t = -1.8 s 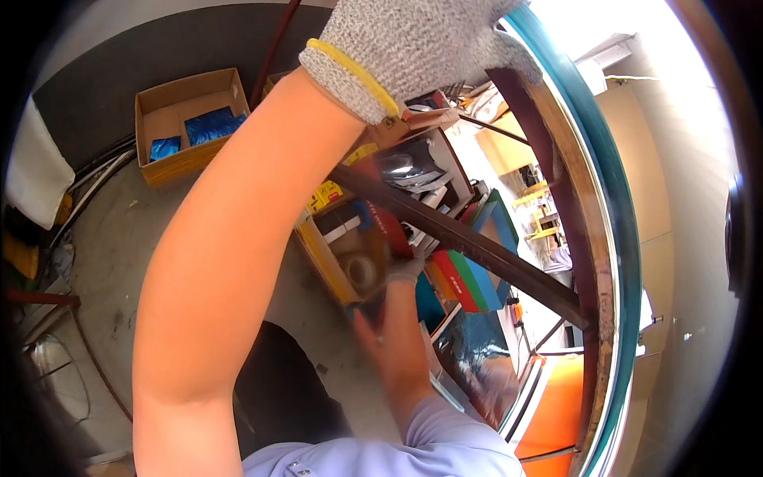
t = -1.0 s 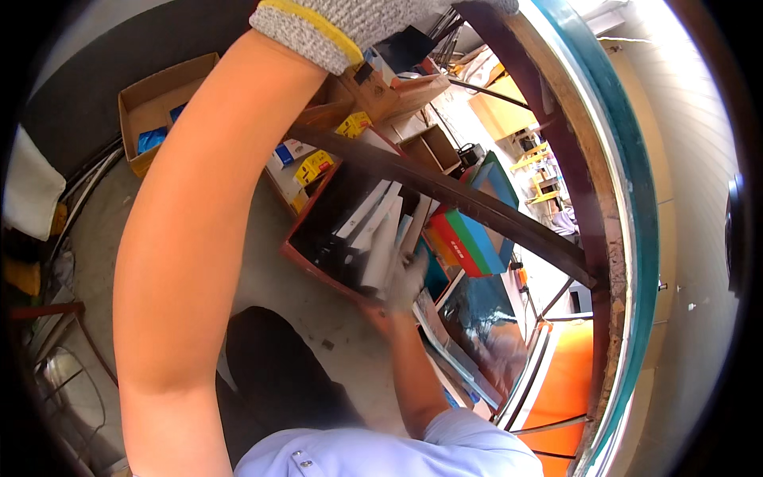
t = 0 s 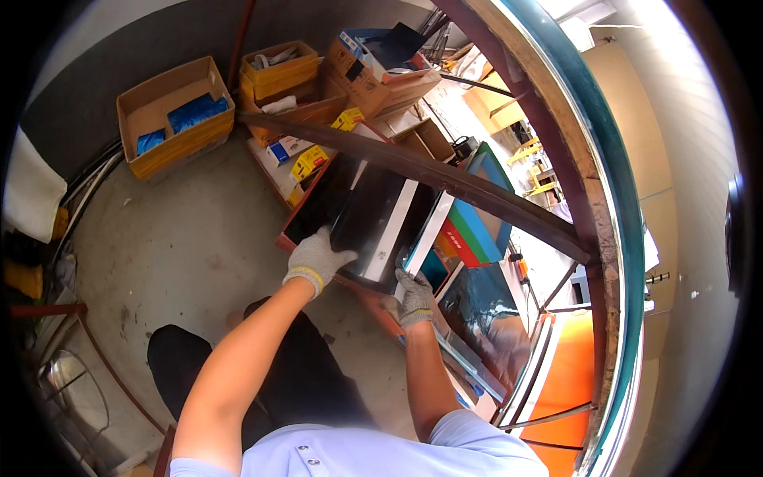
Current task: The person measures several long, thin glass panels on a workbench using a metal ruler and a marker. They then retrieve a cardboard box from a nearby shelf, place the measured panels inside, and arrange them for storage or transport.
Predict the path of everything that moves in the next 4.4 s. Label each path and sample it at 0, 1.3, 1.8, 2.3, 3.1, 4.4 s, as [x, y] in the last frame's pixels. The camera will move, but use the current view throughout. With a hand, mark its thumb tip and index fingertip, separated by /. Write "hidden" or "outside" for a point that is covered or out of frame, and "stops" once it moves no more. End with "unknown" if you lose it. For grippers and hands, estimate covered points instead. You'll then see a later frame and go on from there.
stack of dark film sheets with white edges: [381, 227] [192, 222] [245, 236] [284, 246] [214, 194] [263, 233]
dark film sheet with white edge: hidden [381, 227] [436, 252] [313, 256] [177, 213] hidden
left hand: [348, 253]/[326, 227] [158, 275]/[162, 263] [195, 285]/[200, 272] [230, 279]/[234, 272] [186, 269]/[198, 265] [220, 277]/[221, 267]
right hand: [398, 272]/[401, 265] [376, 250]/[391, 238] [437, 251]/[438, 246] [367, 287]/[358, 273] [196, 293]/[191, 269] [438, 263]/[437, 262]

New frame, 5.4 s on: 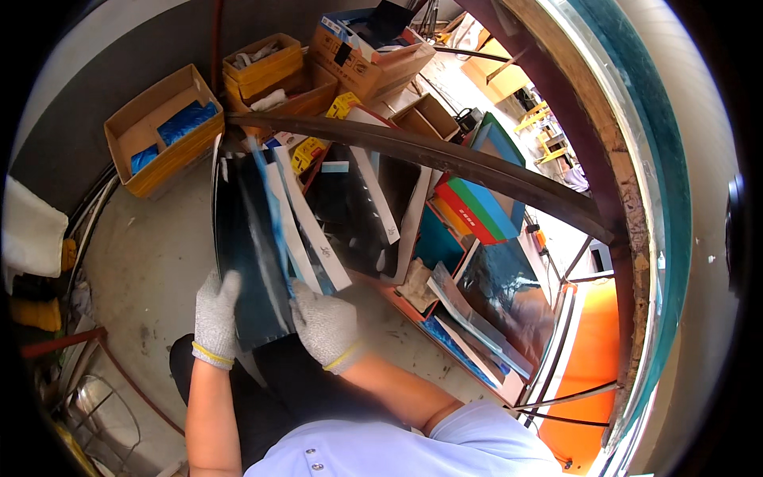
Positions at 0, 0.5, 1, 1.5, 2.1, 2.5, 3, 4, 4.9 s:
stack of dark film sheets with white edges: [272, 233] [225, 234] [245, 238] [276, 238] [250, 235] [247, 238] [243, 241] [235, 247] [235, 250]
dark film sheet with blue edge: [260, 244] [216, 244] [236, 246] hidden hidden hidden hidden hidden hidden
dark film sheet with blue and white edge: hidden [382, 181] [383, 192] [304, 242] [234, 246] [231, 249] [228, 251] [223, 257] [220, 260]
left hand: [232, 278]/[234, 265] [205, 286]/[202, 266] [221, 289]/[219, 268] [255, 265]/[256, 258] [222, 280]/[225, 264] [217, 283]/[219, 267] unknown
right hand: [295, 301]/[298, 283] [373, 194]/[366, 193] [389, 209]/[389, 213] [335, 296]/[333, 280] [372, 236]/[383, 226] [423, 199]/[432, 193] [370, 237]/[367, 227] [411, 201]/[401, 199] [428, 171]/[428, 161]

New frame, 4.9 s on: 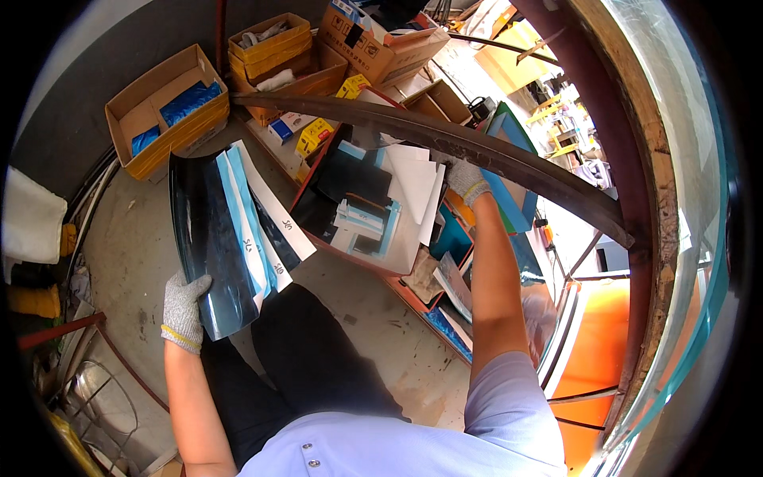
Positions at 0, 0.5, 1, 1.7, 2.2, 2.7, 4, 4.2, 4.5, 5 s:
red cardboard shoebox: [367, 191] [367, 191] [367, 191] [367, 191] [373, 183] [372, 184] [371, 192] [375, 222] [366, 297] [351, 387]
stack of dark film sheets with white edges: [235, 235] [235, 237] [231, 236] [235, 236] [250, 232] [233, 234] [346, 241] [317, 270] [305, 343] [329, 432]
dark film sheet with blue and white edge: [219, 244] [219, 246] [217, 248] [222, 247] [234, 240] [217, 243] [326, 243] [295, 270] [274, 348] [293, 435]
left hand: [208, 276]/[208, 262] [211, 277]/[212, 262] [207, 281]/[208, 266] [210, 283]/[210, 264] [218, 280]/[220, 263] [207, 285]/[208, 264] [304, 263]/[309, 257] [260, 309]/[269, 297] [242, 406]/[248, 385] outside/[265, 461]
right hand: [440, 159]/[440, 149] [386, 194]/[380, 188] [337, 212]/[324, 181] [359, 217]/[357, 194] [402, 242]/[409, 240] [406, 235]/[410, 235] [392, 212]/[404, 199] [405, 246]/[415, 229] [414, 309]/[422, 285] [394, 410]/[390, 394]

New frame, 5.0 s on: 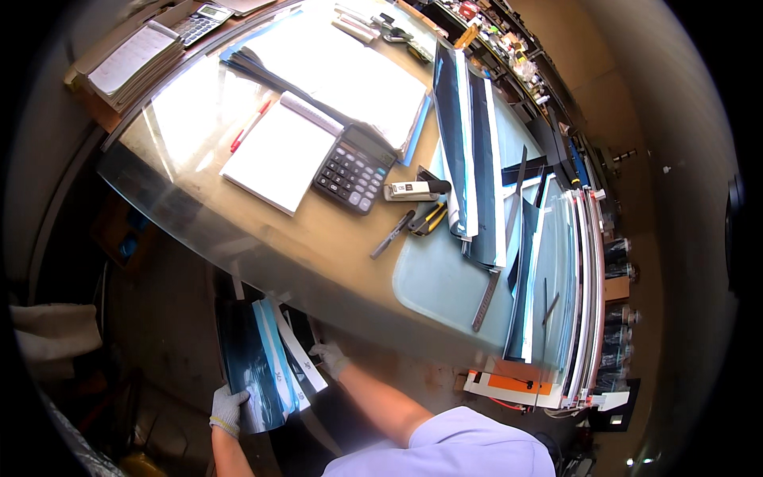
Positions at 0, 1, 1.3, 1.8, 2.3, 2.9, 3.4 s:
red cardboard shoebox: [274, 340] [243, 344] [232, 357] [202, 397] [506, 272] [513, 274] [513, 274]
stack of dark film sheets with white edges: [267, 361] [232, 359] [220, 371] [163, 395] [485, 280] [487, 266] [491, 263]
dark film sheet with blue and white edge: [253, 366] [220, 365] [207, 379] [151, 407] [476, 282] [484, 260] [486, 262]
long steel ruler: [545, 312] [545, 312] [545, 312] [545, 312] [545, 312] [545, 312] [568, 326]
left hand: [246, 394]/[246, 384] [226, 398]/[219, 384] [222, 408]/[215, 397] [198, 455]/[183, 443] [466, 345]/[455, 323] [474, 294]/[466, 285] [478, 293]/[473, 284]
right hand: [310, 352]/[309, 344] [301, 382]/[297, 346] [292, 393]/[281, 351] [296, 429]/[258, 370] [497, 350]/[501, 311] [521, 345]/[521, 345] [513, 380]/[523, 380]

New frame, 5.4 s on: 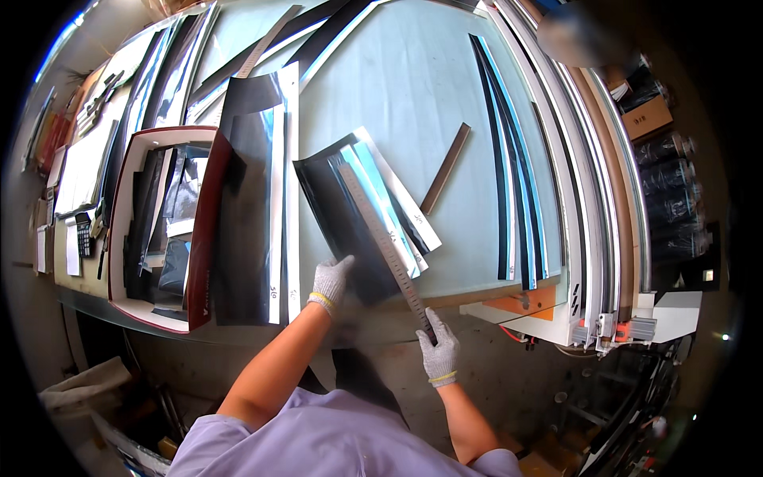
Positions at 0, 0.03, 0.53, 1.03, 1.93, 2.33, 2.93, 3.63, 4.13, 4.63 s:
stack of dark film sheets with white edges: [362, 215] [364, 214] [363, 215] [359, 215] [374, 232] [372, 231] [364, 240] [366, 237] stops
dark film sheet with blue and white edge: [352, 227] [353, 226] [350, 226] [347, 225] [360, 233] [360, 233] [350, 241] [272, 146] stops
long steel ruler: [391, 253] [390, 254] [378, 246] [395, 271] [442, 274] [442, 272] [447, 254] [431, 274] [434, 276] [431, 269]
left hand: [349, 254]/[352, 262] [351, 255]/[353, 262] [350, 259]/[348, 261] [349, 265]/[349, 268] [319, 251]/[321, 256] [318, 252]/[316, 254] [301, 298]/[301, 299] [251, 253]/[240, 243] [335, 308]/[320, 262] [324, 275]/[310, 246]
right hand: [422, 331]/[433, 308] [420, 330]/[430, 307] [409, 317]/[417, 293] [408, 316]/[417, 292] [479, 307]/[481, 288] [479, 301]/[481, 283] [486, 302]/[490, 282] [474, 317]/[478, 297] [470, 306]/[473, 286] [475, 306]/[480, 286]

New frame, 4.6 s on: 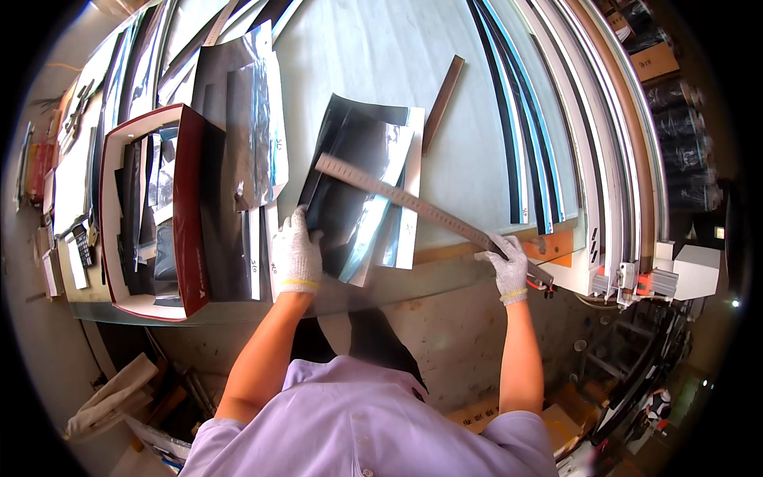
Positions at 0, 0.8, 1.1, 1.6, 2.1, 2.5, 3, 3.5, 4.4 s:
dark film sheet with blue edge: [352, 197] [239, 161] stops
dark film sheet with white backing: hidden [356, 204] [348, 205] [349, 204] [348, 204] [348, 213] [201, 165] [199, 188] [199, 196]
long steel ruler: [438, 217] [448, 199] [444, 225] [434, 217] [434, 216] [445, 180] [452, 215] [441, 206] [433, 190]
left hand: [319, 235]/[301, 207] [264, 227]/[258, 207] [340, 269]/[323, 223] [337, 272]/[324, 220] [333, 265]/[309, 215] [299, 245]/[292, 233] [201, 218]/[207, 218] [206, 236]/[214, 234] [213, 241]/[217, 239]
right hand: [489, 255]/[492, 234] [500, 254]/[504, 234] [491, 258]/[494, 238] [481, 243]/[481, 223] [480, 241]/[479, 220] [499, 249]/[505, 227] [499, 253]/[502, 233] [493, 230]/[491, 210] [483, 205]/[478, 187]

